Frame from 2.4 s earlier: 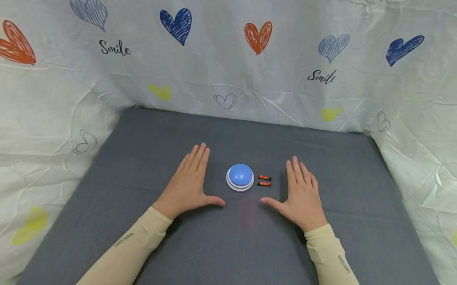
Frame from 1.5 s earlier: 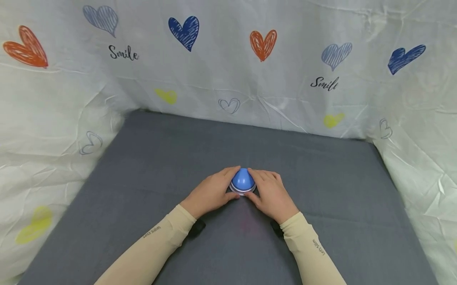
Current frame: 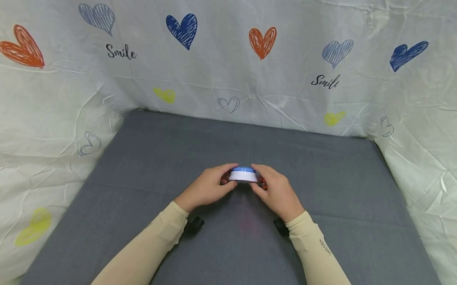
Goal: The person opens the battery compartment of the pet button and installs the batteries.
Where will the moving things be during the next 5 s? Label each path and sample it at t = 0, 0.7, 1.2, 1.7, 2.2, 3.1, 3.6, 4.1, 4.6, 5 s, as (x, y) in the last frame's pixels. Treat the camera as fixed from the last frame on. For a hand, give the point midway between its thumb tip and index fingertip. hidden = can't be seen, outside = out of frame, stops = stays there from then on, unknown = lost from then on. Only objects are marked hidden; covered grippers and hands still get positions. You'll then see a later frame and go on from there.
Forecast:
white battery cover: hidden (242, 188) (242, 186) (242, 185) (242, 184) (241, 184) (241, 182) (248, 179) (290, 186) (291, 186)
right hand: (238, 174) (237, 174) (235, 176) (234, 177) (229, 182) (228, 184) (231, 186) (239, 183) (274, 190) (261, 180)

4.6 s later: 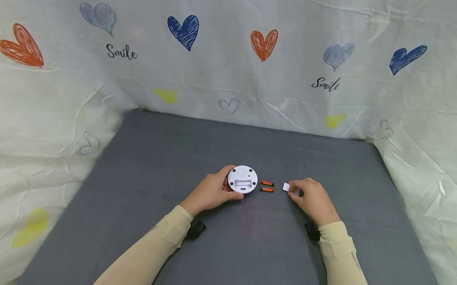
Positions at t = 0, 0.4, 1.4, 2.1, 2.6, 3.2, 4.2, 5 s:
red and black battery: (267, 183) (267, 183) (247, 181) stops
right hand: (274, 193) (261, 182) (235, 181) (241, 171) (239, 173) (239, 175) (239, 175) (253, 185)

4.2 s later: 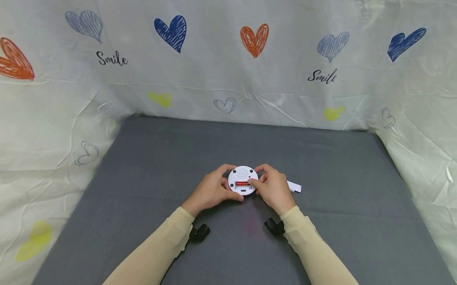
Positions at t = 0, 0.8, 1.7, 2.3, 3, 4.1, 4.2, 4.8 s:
red and black battery: hidden (266, 188) (240, 186) (240, 187) (244, 186) stops
right hand: (238, 175) (252, 185) (225, 184) (224, 185) (232, 178) (240, 177) (246, 175) (273, 188)

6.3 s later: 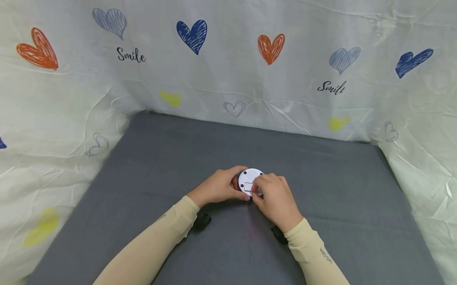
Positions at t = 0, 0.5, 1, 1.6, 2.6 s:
right hand: (241, 190) (242, 189) (244, 178) (244, 179) (249, 172)

